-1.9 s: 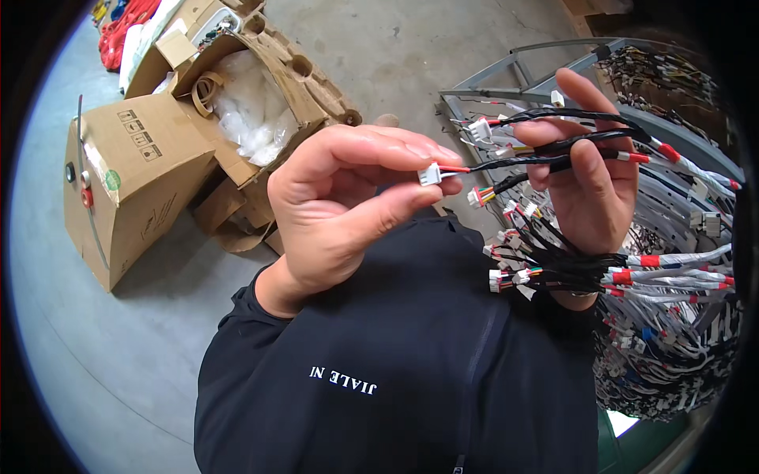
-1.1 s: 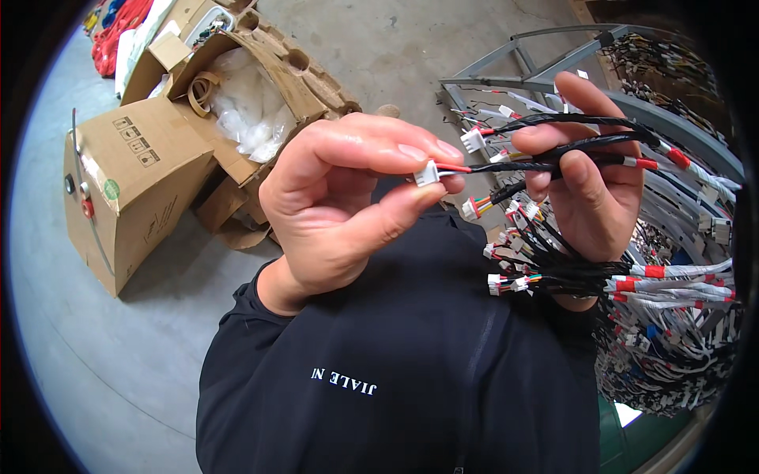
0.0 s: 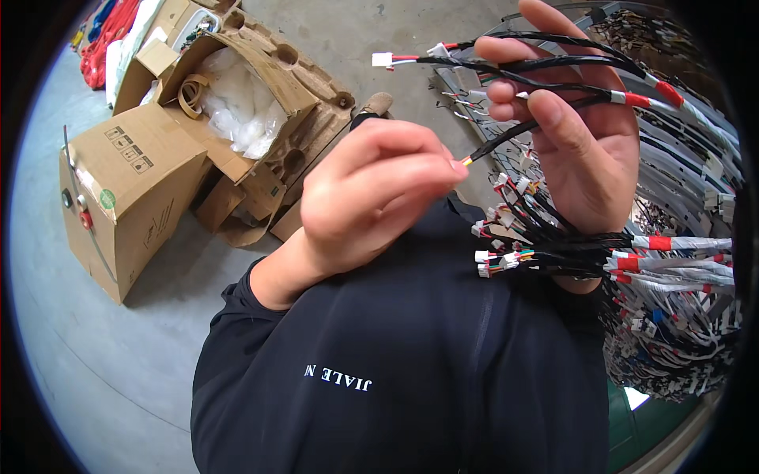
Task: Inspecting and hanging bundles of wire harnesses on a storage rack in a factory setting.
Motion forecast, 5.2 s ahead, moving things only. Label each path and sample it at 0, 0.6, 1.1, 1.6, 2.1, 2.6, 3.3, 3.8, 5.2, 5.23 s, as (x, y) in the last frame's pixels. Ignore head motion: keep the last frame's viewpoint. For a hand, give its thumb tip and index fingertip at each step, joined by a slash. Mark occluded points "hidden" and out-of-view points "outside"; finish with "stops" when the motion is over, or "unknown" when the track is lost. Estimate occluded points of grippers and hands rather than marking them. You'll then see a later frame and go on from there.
bundle of black and grey wire harnesses with white connectors: (581, 90) (585, 106) (583, 100) (588, 79) (574, 63) (575, 70) (575, 74) (568, 48) (587, 82) (588, 82)
left hand: (432, 182)/(458, 166) (404, 208)/(432, 166) (407, 199)/(433, 165) (415, 173)/(445, 125) (452, 153)/(441, 99) (452, 158)/(441, 105) (448, 158)/(438, 102) (391, 78)/(391, 41) (428, 85)/(458, 69) (428, 81)/(453, 62)
right hand: (530, 78)/(526, 24) (561, 136)/(531, 18) (556, 132)/(528, 20) (486, 166)/(518, 11) (490, 122)/(508, 7) (474, 136)/(503, 18) (475, 128)/(507, 11) (632, 44)/outside (498, 112)/(489, 71) (497, 107)/(489, 70)

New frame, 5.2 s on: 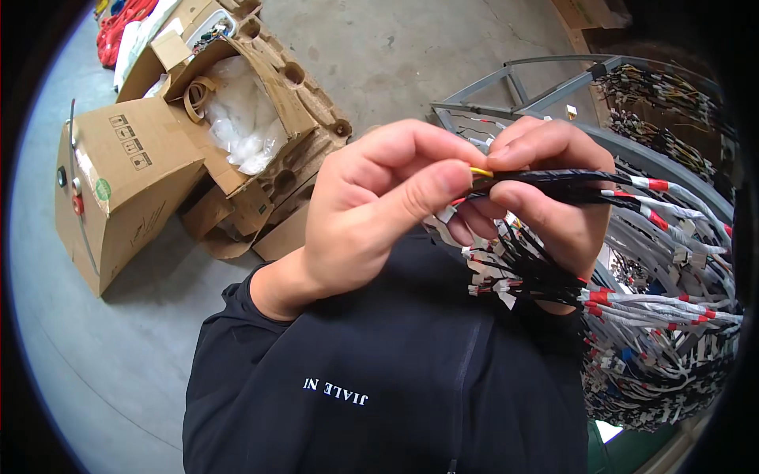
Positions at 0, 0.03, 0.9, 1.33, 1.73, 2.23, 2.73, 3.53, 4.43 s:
bundle of black and grey wire harnesses with white connectors: (575, 185) (576, 185) (580, 182) (591, 187) (589, 203) (585, 184) (588, 187) (586, 178) (586, 152)
left hand: (455, 174)/(478, 158) (455, 171)/(474, 152) (448, 149)/(481, 153) (460, 152)/(488, 163) (455, 153)/(481, 164) (461, 196)/(470, 146) (469, 181)/(476, 150) (464, 192)/(461, 161) (462, 137)/(460, 97)
right hand: (502, 199)/(502, 167) (502, 195)/(502, 166) (511, 173)/(503, 172) (517, 174)/(512, 186) (507, 193)/(508, 200) (514, 166)/(509, 174) (506, 168)/(510, 174) (512, 148)/(508, 159) (602, 117)/(582, 73)

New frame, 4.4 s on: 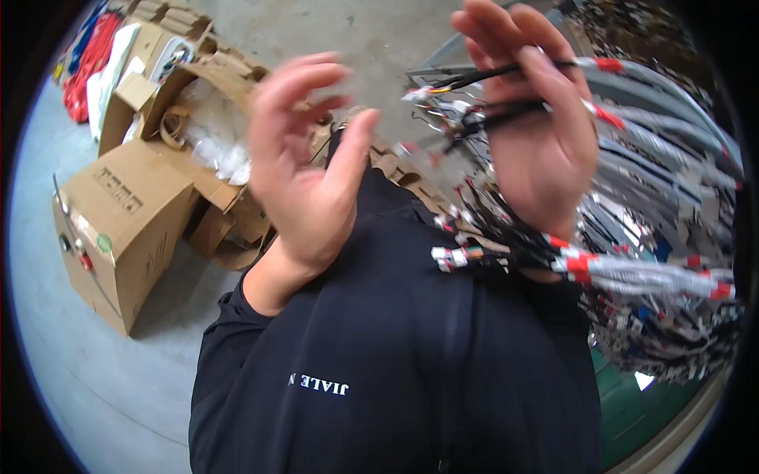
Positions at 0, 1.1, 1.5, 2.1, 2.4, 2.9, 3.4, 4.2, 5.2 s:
bundle of black and grey wire harnesses with white connectors: (540, 104) (533, 113) (522, 116) (532, 124) (539, 137) (544, 148) (542, 149) (549, 150) (552, 129)
left hand: (379, 126)/(357, 86) (363, 135)/(393, 108) (357, 207)/(342, 148) (387, 195)/(343, 122) (355, 189)/(386, 155) (338, 178)/(377, 139) (360, 189)/(389, 140) (410, 186)/(397, 143) (415, 175)/(405, 115)
right hand: (552, 55)/(511, 6) (429, 127)/(415, 100) (449, 100)/(435, 77) (447, 105)/(446, 87) (435, 132)/(429, 113) (432, 142)/(432, 143) (420, 170)/(413, 149) (431, 134)/(439, 135) (437, 125)/(438, 124)

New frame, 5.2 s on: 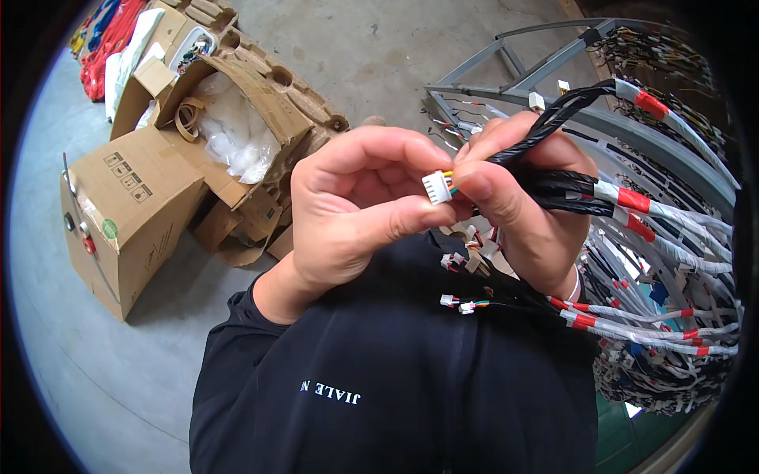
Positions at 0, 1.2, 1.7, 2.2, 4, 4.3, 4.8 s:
left hand: (435, 216)/(433, 156) (441, 217)/(431, 160) (442, 196)/(438, 147) (448, 192)/(439, 145) (429, 200)/(414, 168) (432, 204)/(417, 173) (432, 207)/(418, 175)
right hand: (465, 175)/(464, 170) (472, 181)/(473, 170) (465, 171)/(473, 162) (467, 168)/(481, 162) (444, 170)/(469, 162) (445, 172)/(469, 166) (453, 167)/(472, 165)

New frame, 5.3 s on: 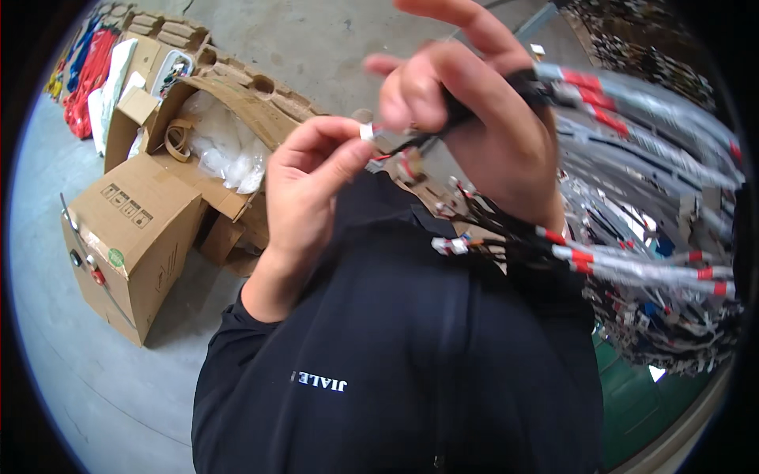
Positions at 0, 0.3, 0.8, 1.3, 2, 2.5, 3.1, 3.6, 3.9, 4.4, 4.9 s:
bundle of black and grey wire harnesses with white connectors: (528, 92) (566, 92) (515, 157) (499, 187) (457, 226) (479, 257) (522, 256) (523, 229) (523, 240) (522, 237) (513, 228)
left hand: (361, 142)/(357, 129) (494, 257)/(514, 201) (374, 125)/(402, 128) (315, 206)/(310, 146) (316, 241)/(253, 197) (338, 238)/(278, 243) (389, 224)/(358, 216) (371, 230)/(301, 187) (365, 227)/(319, 204) (360, 227)/(321, 204) (366, 230)/(308, 180)
right hand: (447, 19)/outside outside (449, 178)/(394, 99) (406, 205)/(380, 173) (420, 255)/(397, 192) (405, 320)/(388, 224) (379, 265)/(413, 192) (399, 211)/(404, 186) (398, 220)/(402, 192) (391, 219)/(395, 189) (384, 210)/(385, 182)

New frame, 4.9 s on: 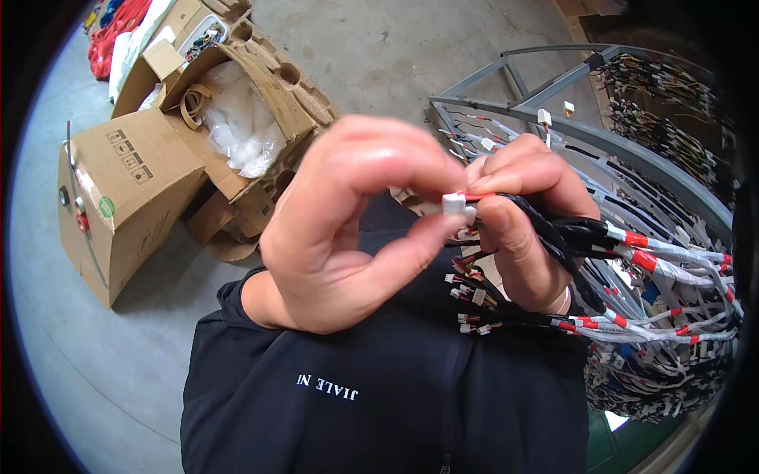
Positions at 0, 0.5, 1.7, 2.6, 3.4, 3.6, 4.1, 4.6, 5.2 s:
bundle of black and grey wire harnesses with white connectors: (581, 239) (578, 240) (591, 232) (588, 214) (581, 201) (578, 194) (576, 182) stops
left hand: (446, 226)/(439, 165) (455, 229)/(468, 179) (455, 237)/(466, 183) (451, 205)/(445, 164) (462, 208)/(465, 161) (471, 206)/(475, 163) (471, 195)/(484, 148) (475, 186)/(484, 141) (450, 159)/(452, 123)
right hand: (490, 209)/(480, 188) (473, 280)/(473, 216) (541, 264)/(525, 283) (506, 226)/(495, 163) (493, 216)/(489, 178) (496, 217)/(496, 182) (501, 199)/(500, 163) (508, 191)/(502, 163) (576, 189)/(557, 103)

